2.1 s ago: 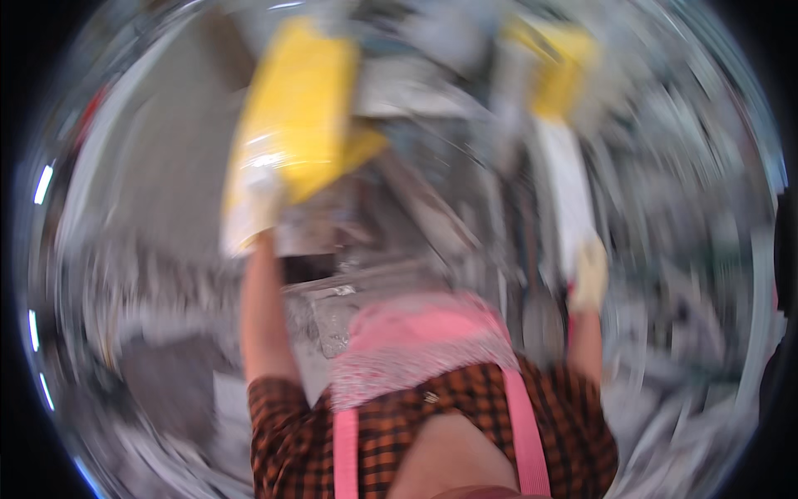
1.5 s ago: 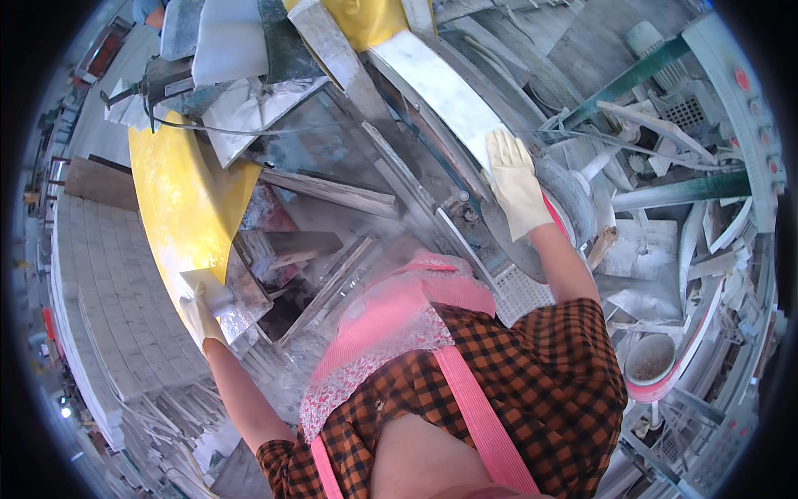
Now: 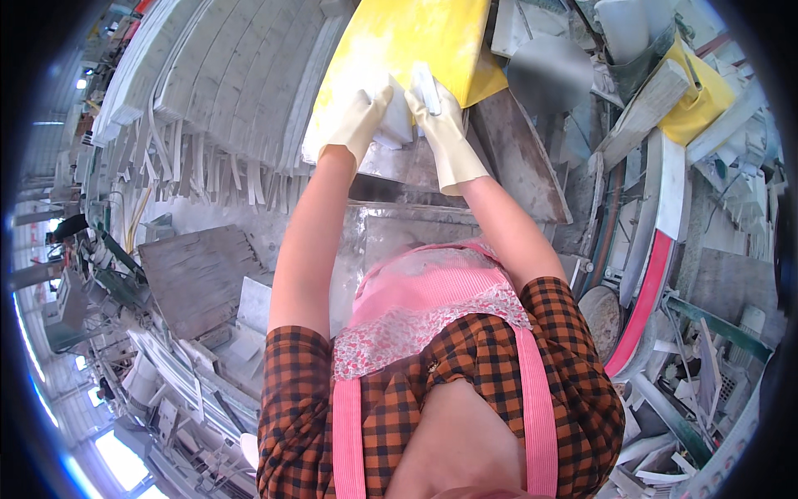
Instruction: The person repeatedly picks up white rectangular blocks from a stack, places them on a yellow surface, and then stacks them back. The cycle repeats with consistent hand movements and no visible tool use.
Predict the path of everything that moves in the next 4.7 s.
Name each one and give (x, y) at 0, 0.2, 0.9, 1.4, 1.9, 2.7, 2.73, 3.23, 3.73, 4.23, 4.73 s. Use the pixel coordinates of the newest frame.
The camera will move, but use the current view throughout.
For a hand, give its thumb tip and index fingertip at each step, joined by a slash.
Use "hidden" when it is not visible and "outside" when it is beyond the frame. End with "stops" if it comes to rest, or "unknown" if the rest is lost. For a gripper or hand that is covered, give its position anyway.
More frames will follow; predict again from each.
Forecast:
stack of white stone tiles: (390, 119) (380, 112) (386, 98) (403, 112) (397, 110) (395, 113) (398, 113) (396, 111) (392, 109) (403, 101) (385, 104)
white square stone tile: (426, 90) (410, 97) (409, 92) hidden hidden hidden hidden hidden hidden hidden hidden
white square stone tile: hidden hidden hidden (671, 234) (662, 227) (670, 202) (668, 202) (624, 139) (422, 100) (421, 110) hidden
left hand: (391, 90)/(368, 96) (386, 91)/(364, 95) (405, 102)/(375, 102) (405, 95)/(382, 91) (399, 96)/(375, 90) (396, 97)/(372, 93) (397, 97)/(375, 92) (410, 100)/(386, 101) (403, 103)/(383, 87) (428, 114)/(392, 99) (387, 133)/(371, 82)
right hand: (403, 94)/(413, 75) (388, 108)/(409, 77) (406, 141)/(398, 71) (623, 168)/(626, 148) (647, 229)/(663, 213) (657, 204)/(667, 177) (658, 205)/(668, 181) (637, 140)/(629, 142) (412, 115)/(425, 105) (388, 151)/(423, 110) (413, 125)/(419, 121)

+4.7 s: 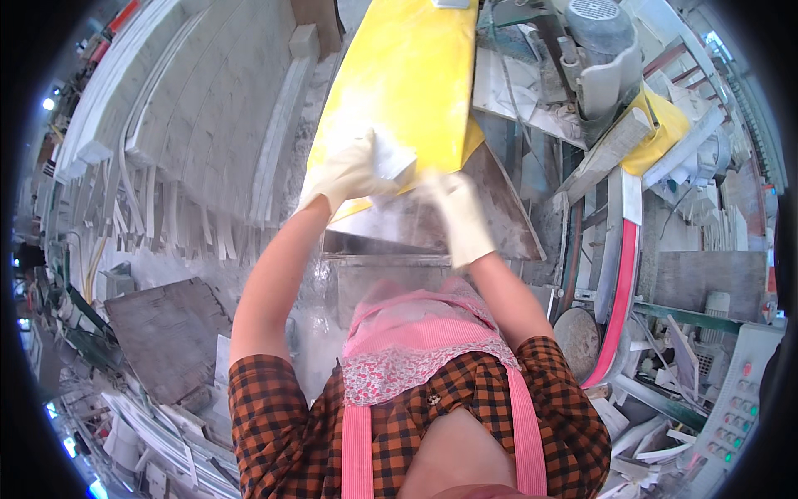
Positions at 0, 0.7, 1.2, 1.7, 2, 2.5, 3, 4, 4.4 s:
stack of white stone tiles: (384, 158) (369, 159) (363, 163) (361, 171) (353, 178) (330, 190) (335, 171) (287, 46) (289, 50)
left hand: (388, 189)/(368, 134) (404, 196)/(339, 171) (397, 201)/(325, 174) (402, 192)/(327, 166) (379, 207)/(328, 175) (207, 235)/(203, 226) (162, 206)/(166, 182) (176, 76)/(169, 50) (168, 85)/(149, 64)
right hand: (413, 180)/(413, 175) (408, 134)/(394, 130) (390, 185)/(354, 123) (396, 184)/(346, 148) (394, 180)/(350, 151) (407, 215)/(388, 157) (402, 205)/(414, 135) (304, 71)/(305, 51) (303, 67)/(301, 52)

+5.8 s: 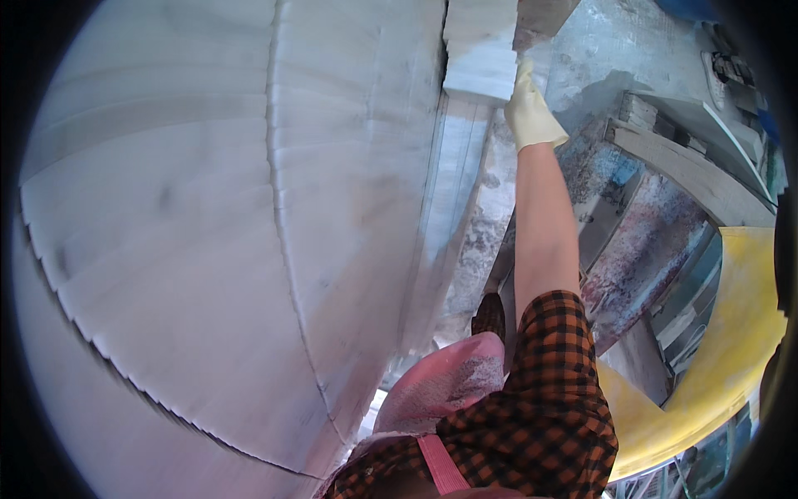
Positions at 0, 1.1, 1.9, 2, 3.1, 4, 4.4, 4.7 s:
white square stone tile: hidden hidden hidden hidden (642, 469) (609, 495) (547, 488) outside
left hand: (271, 482)/(194, 466) (265, 494)/(197, 483) (240, 436)/(170, 443) (230, 428)/(155, 429) outside (604, 491)/(609, 487) (537, 498)/(545, 485) outside
right hand: (519, 86)/(523, 71) (441, 269)/(449, 266) (430, 425)/(424, 416) (435, 439)/(431, 429) (626, 471)/(635, 473) (600, 497)/(607, 493) outside outside

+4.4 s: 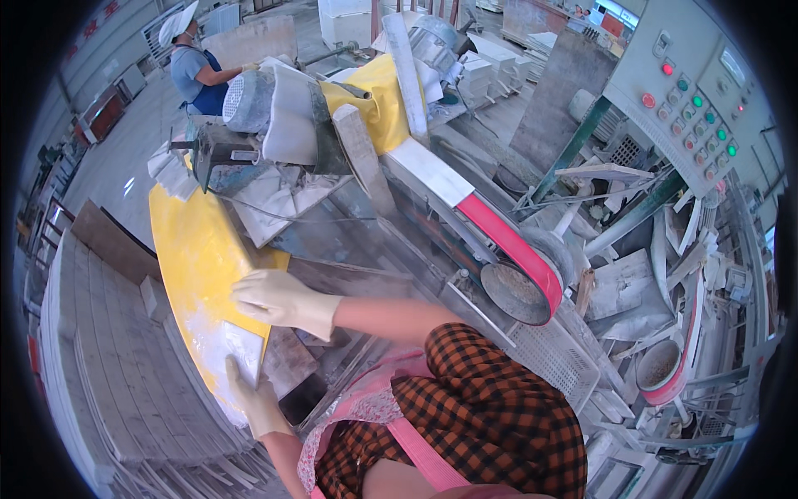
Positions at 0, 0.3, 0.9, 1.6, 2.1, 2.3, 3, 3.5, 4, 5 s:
white square stone tile: (239, 351) (260, 369) (225, 396) outside outside outside outside outside outside outside
left hand: (233, 360)/(233, 351) (244, 366)/(252, 350) (215, 409)/(215, 396) outside outside outside outside outside outside outside
right hand: (245, 314)/(244, 310) (238, 362)/(220, 351) (216, 332)/(237, 333) (246, 416)/(267, 404) (281, 461)/(296, 443) (283, 467)/(296, 449) (297, 491)/(309, 473) outside outside (285, 492)/(296, 485)

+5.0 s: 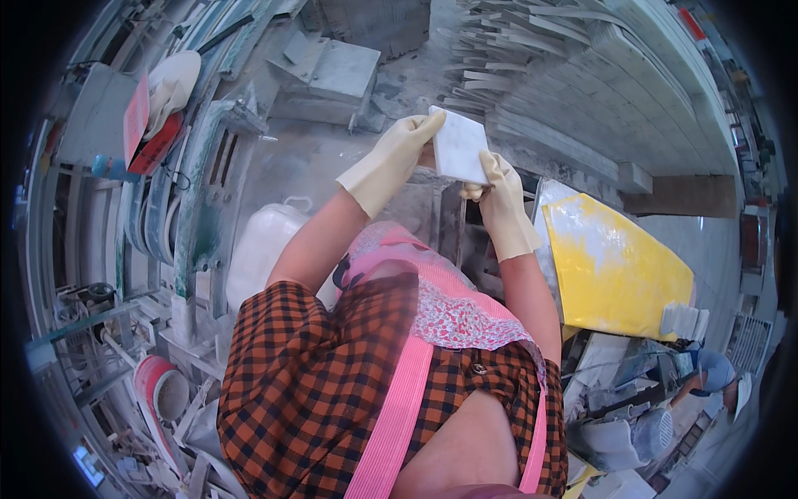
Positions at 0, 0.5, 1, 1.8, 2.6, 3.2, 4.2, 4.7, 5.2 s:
white square stone tile: (460, 146) (514, 143) (573, 231) (579, 230) (575, 222) (572, 235) (569, 256) (575, 242) (570, 236)
white square stone tile: hidden hidden hidden (422, 465) (442, 464) (504, 459) (590, 248) hidden hidden
left hand: (443, 113)/(455, 128) (515, 155)/(529, 138) (584, 225)/(580, 229) (600, 240)/(591, 232) (594, 227)/(588, 223) (586, 242)/(582, 236) (583, 265)/(590, 241) (585, 252)/(593, 228) (583, 243)/(590, 219)
right hand: (485, 149)/(472, 159) (537, 157)/(521, 163) (584, 253)/(571, 246) (413, 457)/(431, 471) (434, 447)/(458, 468) (501, 453)/(493, 449) (504, 419)/(505, 415) (504, 456)/(503, 466) (509, 445)/(511, 459)

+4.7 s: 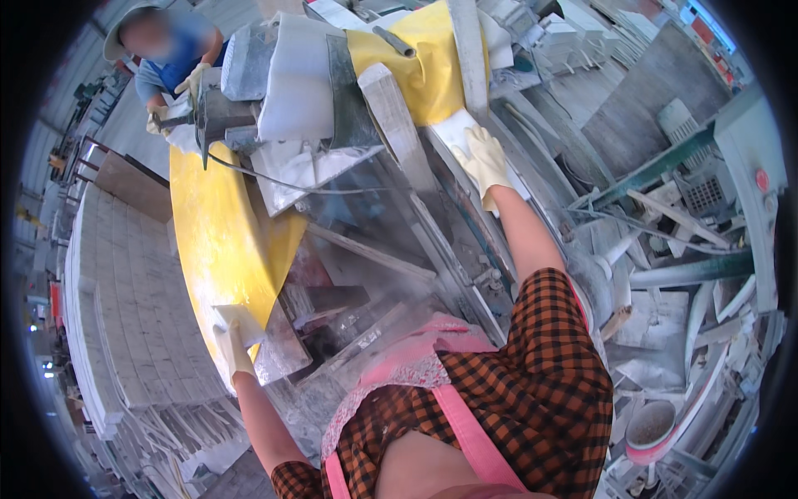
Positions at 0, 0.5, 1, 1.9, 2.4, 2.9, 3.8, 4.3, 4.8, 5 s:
white square stone tile: (239, 326) (241, 329) (238, 323) (244, 319) (246, 320) (235, 318) (249, 320) (250, 318) (250, 318) (245, 310)
white square stone tile: (514, 190) (514, 190) (526, 243) (522, 225) (506, 203) (240, 309) hidden hidden hidden hidden
white square stone tile: hidden hidden hidden (489, 178) (489, 178) (489, 178) (491, 178) (491, 179) (496, 172) (357, 203)
left hand: (234, 319)/(220, 317) (233, 323)/(219, 323) (232, 316)/(219, 313) (234, 312)/(223, 311) (238, 310)/(228, 311) (230, 305)/(233, 308) (236, 306)/(221, 310) (237, 304)/(227, 308) (244, 303)/(232, 309) (245, 300)/(235, 305)
right hand: (456, 149)/(468, 133) (444, 149)/(457, 127) (506, 200)/(507, 175) (512, 229)/(498, 199) (489, 197)/(492, 180) (234, 310)/(233, 291) (499, 215)/(487, 178) (508, 212)/(498, 180) (487, 167)/(495, 164) (378, 190)/(378, 180)

